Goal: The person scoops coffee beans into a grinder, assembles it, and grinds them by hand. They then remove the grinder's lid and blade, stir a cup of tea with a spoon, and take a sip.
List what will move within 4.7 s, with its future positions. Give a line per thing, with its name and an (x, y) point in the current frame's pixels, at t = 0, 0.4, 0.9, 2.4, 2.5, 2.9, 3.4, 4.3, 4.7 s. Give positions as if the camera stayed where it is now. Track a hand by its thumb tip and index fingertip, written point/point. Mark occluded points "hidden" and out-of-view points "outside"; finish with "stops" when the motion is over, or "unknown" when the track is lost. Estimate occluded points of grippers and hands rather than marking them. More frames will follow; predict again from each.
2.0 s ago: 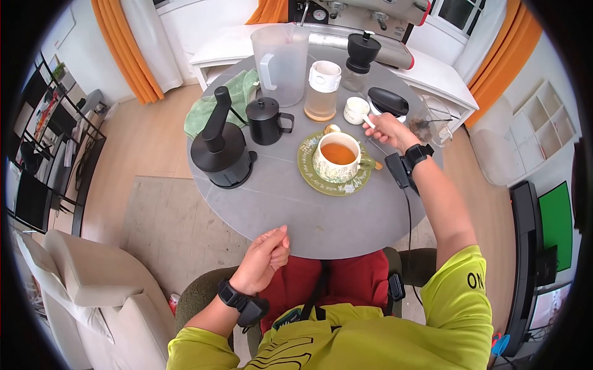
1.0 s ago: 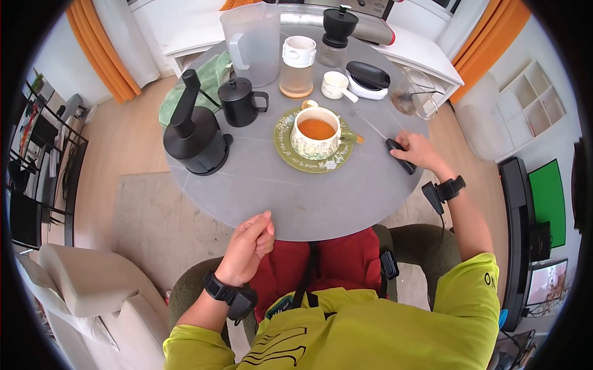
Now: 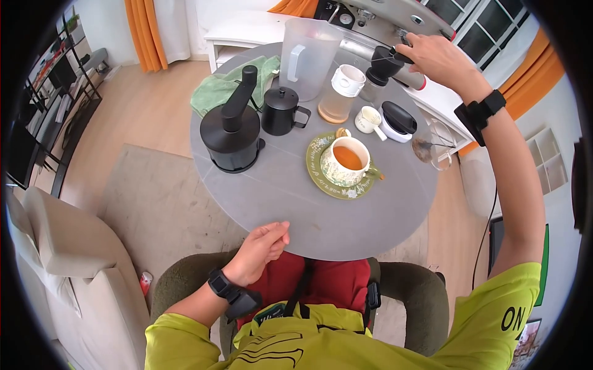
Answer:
black handheld milk frother: (400, 55) (392, 52) (388, 54) (374, 51) (374, 51) (379, 48) (377, 49) (390, 54) (438, 77)
right hand: (414, 64)/(404, 48) (406, 58)/(400, 47) (402, 58)/(391, 46) (388, 42)/(370, 41) (387, 42)/(369, 41) (392, 40)/(376, 38) (392, 41)/(375, 39) (401, 55)/(386, 43) (434, 83)/(434, 64)

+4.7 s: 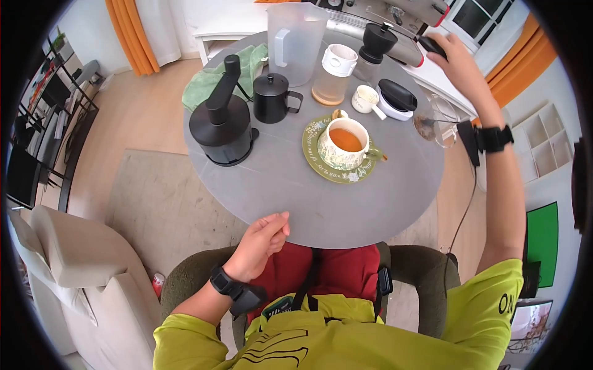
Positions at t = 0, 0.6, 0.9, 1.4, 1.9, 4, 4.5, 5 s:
black handheld milk frother: (432, 46) (409, 156) (405, 156) (405, 167) stops
white cylindrical filter cup: (339, 60) (339, 60) (339, 60) (339, 60) (337, 59) (332, 49) (330, 47) (379, 77)
right hand: (429, 54)/(427, 35) (402, 162)/(406, 148) (398, 162)/(402, 148) (395, 114)/(401, 87) (334, 64)/(344, 38) (334, 56)/(347, 30) (335, 56)/(350, 29) (375, 83)/(388, 58)

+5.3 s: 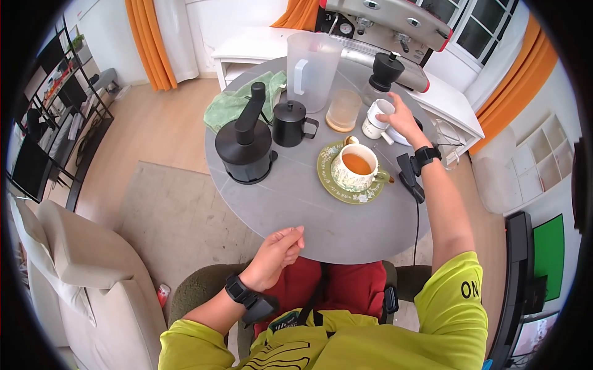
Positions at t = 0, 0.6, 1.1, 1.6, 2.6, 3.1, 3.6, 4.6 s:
white cylindrical filter cup: (380, 114) (368, 117) stops
left hand: (300, 228)/(298, 246) (263, 201)/(270, 220) (260, 200)/(267, 216) (264, 202)/(270, 218) (269, 206)/(273, 223) stops
right hand: (378, 117)/(390, 94) (344, 114)/(347, 80) (339, 114)/(345, 80) (339, 106)/(351, 72) (341, 100)/(357, 65) (342, 100)/(357, 62) (343, 103)/(358, 65) (337, 113)/(349, 78)

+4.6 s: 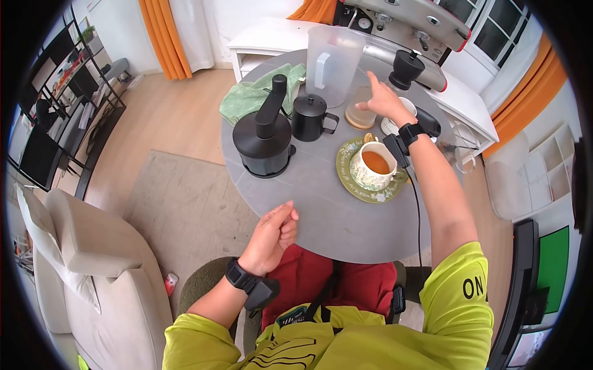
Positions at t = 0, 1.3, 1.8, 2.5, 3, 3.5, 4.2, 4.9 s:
small white measuring cup with handle: (394, 126) (394, 126) (394, 126) (394, 126) (397, 123) (413, 73) (399, 59) (395, 55)
white cylindrical filter cup: (404, 109) (374, 82) (372, 86) stops
right hand: (358, 109)/(370, 74) (370, 83)/(382, 53) (366, 90)/(379, 60) (410, 130)/(414, 142) (404, 125)/(399, 135) (420, 83)/(412, 90) (408, 73)/(413, 76) (406, 73)/(413, 71)

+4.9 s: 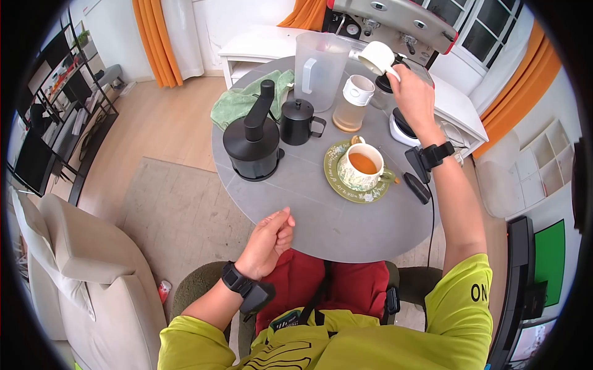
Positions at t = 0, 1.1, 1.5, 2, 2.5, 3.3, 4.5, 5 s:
small white measuring cup with handle: (377, 57) (390, 116) (382, 125) (377, 126) stops
right hand: (389, 75)/(397, 73) (403, 120)/(396, 130) (393, 129)/(388, 139) (390, 130)/(387, 142) (377, 86)/(385, 79) (355, 88)/(367, 60) (351, 83)/(367, 61) (359, 85)/(376, 64)

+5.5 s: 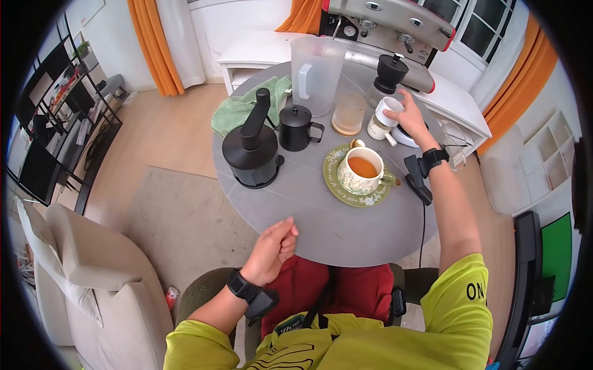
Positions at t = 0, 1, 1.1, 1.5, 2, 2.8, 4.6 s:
white cylindrical filter cup: (388, 112) (362, 113) stops
right hand: (384, 111)/(399, 90) (342, 116)/(354, 80) (340, 115)/(355, 82) (344, 110)/(360, 76) (347, 105)/(364, 70) (347, 104)/(364, 71) (343, 113)/(357, 80)

